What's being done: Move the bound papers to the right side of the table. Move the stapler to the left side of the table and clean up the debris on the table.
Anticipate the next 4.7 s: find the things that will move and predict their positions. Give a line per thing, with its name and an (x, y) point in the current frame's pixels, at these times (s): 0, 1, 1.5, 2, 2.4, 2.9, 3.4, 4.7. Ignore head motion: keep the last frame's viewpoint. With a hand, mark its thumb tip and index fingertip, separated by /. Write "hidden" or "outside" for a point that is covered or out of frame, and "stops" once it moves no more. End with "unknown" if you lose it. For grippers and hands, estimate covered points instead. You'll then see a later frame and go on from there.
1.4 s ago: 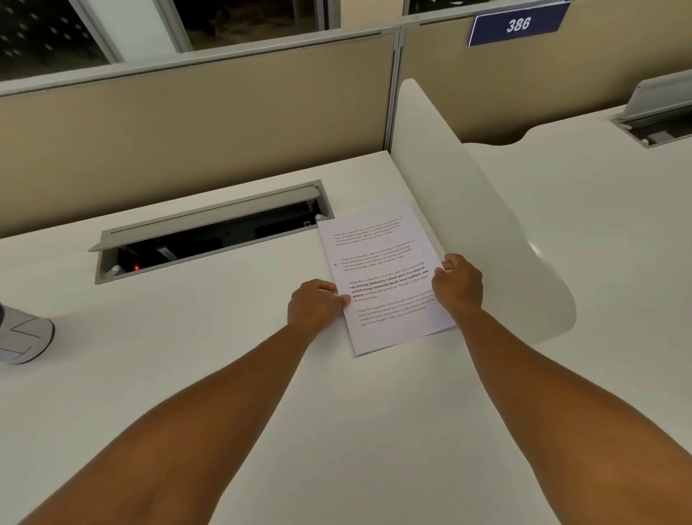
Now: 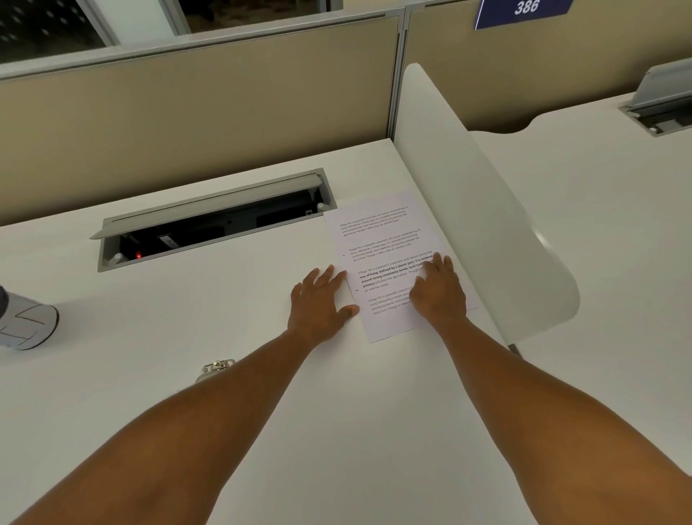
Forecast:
metal hole punch (stapler): (215, 371) (215, 371) (215, 371) (226, 386) (223, 387) (216, 390) (111, 394) (21, 422)
left hand: (355, 303)/(339, 268) (224, 340)/(207, 311) (197, 380)/(185, 357) (202, 389)/(202, 397) (201, 387)/(204, 397) (190, 388)/(196, 404) (72, 398)/(86, 409) (68, 423)/(43, 417)
right hand: (423, 278)/(427, 263) (299, 314)/(312, 283) (269, 351)/(277, 322) (251, 378)/(258, 349) (250, 389)/(258, 356) (249, 393)/(259, 359) (248, 392)/(258, 357) (225, 373)/(230, 368)

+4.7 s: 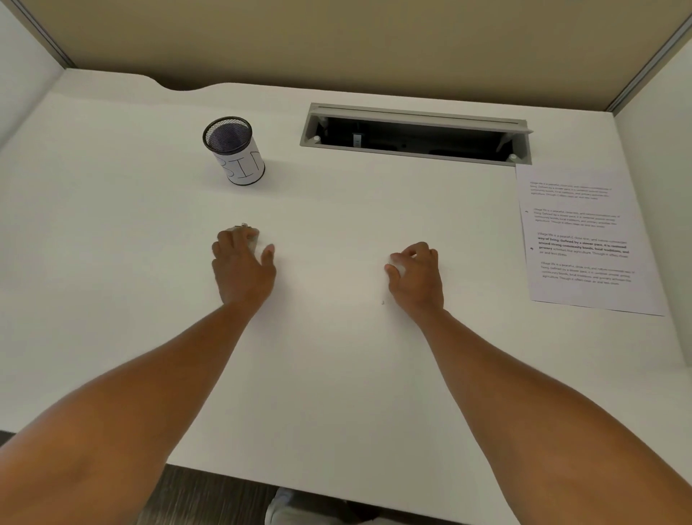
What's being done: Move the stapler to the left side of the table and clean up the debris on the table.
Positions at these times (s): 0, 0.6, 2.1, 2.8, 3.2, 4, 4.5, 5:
metal hole punch (stapler): (244, 233) (237, 250) stops
left hand: (268, 250)/(253, 238) (357, 280)/(355, 274) (366, 300)/(378, 303) (352, 282)/(363, 282) (330, 258)/(339, 258) (236, 159)/(246, 164) (207, 134)/(216, 143) (211, 131)/(219, 137)
right hand: (391, 268)/(393, 266) (403, 265)/(391, 267) (419, 274)/(404, 268) (416, 276)/(404, 273) (388, 257)/(375, 256) (292, 167)/(279, 167) (240, 126)/(232, 129) (234, 129)/(227, 128)

